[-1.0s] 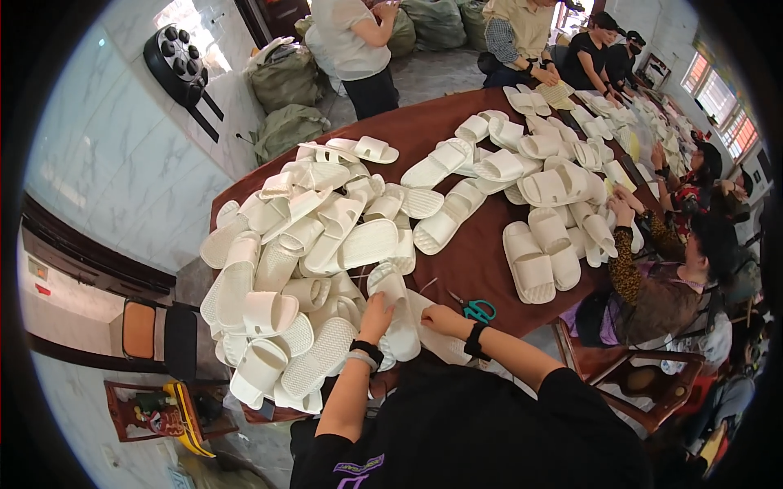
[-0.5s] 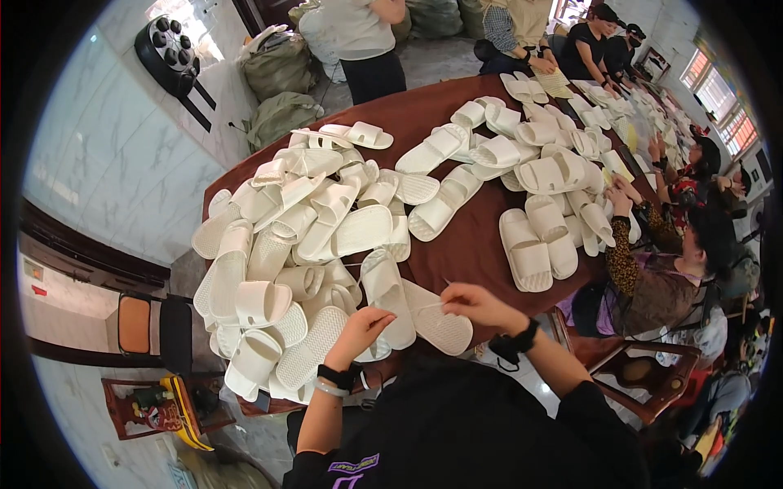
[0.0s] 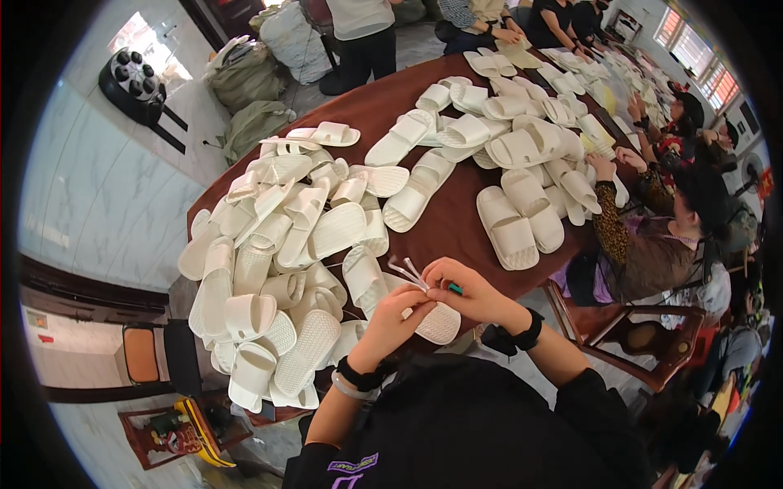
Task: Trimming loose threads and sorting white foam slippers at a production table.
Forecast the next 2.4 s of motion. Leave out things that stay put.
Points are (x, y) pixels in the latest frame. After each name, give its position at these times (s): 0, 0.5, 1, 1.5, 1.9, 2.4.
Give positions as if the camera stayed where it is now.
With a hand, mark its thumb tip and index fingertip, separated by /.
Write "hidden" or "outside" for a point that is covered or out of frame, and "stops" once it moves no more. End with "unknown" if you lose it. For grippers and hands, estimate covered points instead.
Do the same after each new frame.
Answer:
thin white trimming strips: (412, 278) (452, 289) (476, 307) (495, 311) (483, 345) hidden
left hand: (432, 304)/(433, 296) (447, 291)/(458, 289) (468, 291)/(476, 284) (494, 312)/(496, 305) (458, 327)/(466, 312) (379, 331)/(384, 321)
right hand: (434, 293)/(433, 288) (464, 300)/(466, 293) (491, 314)/(487, 316) (494, 321)/(484, 316) (486, 341)/(481, 343) (445, 346)/(458, 340)

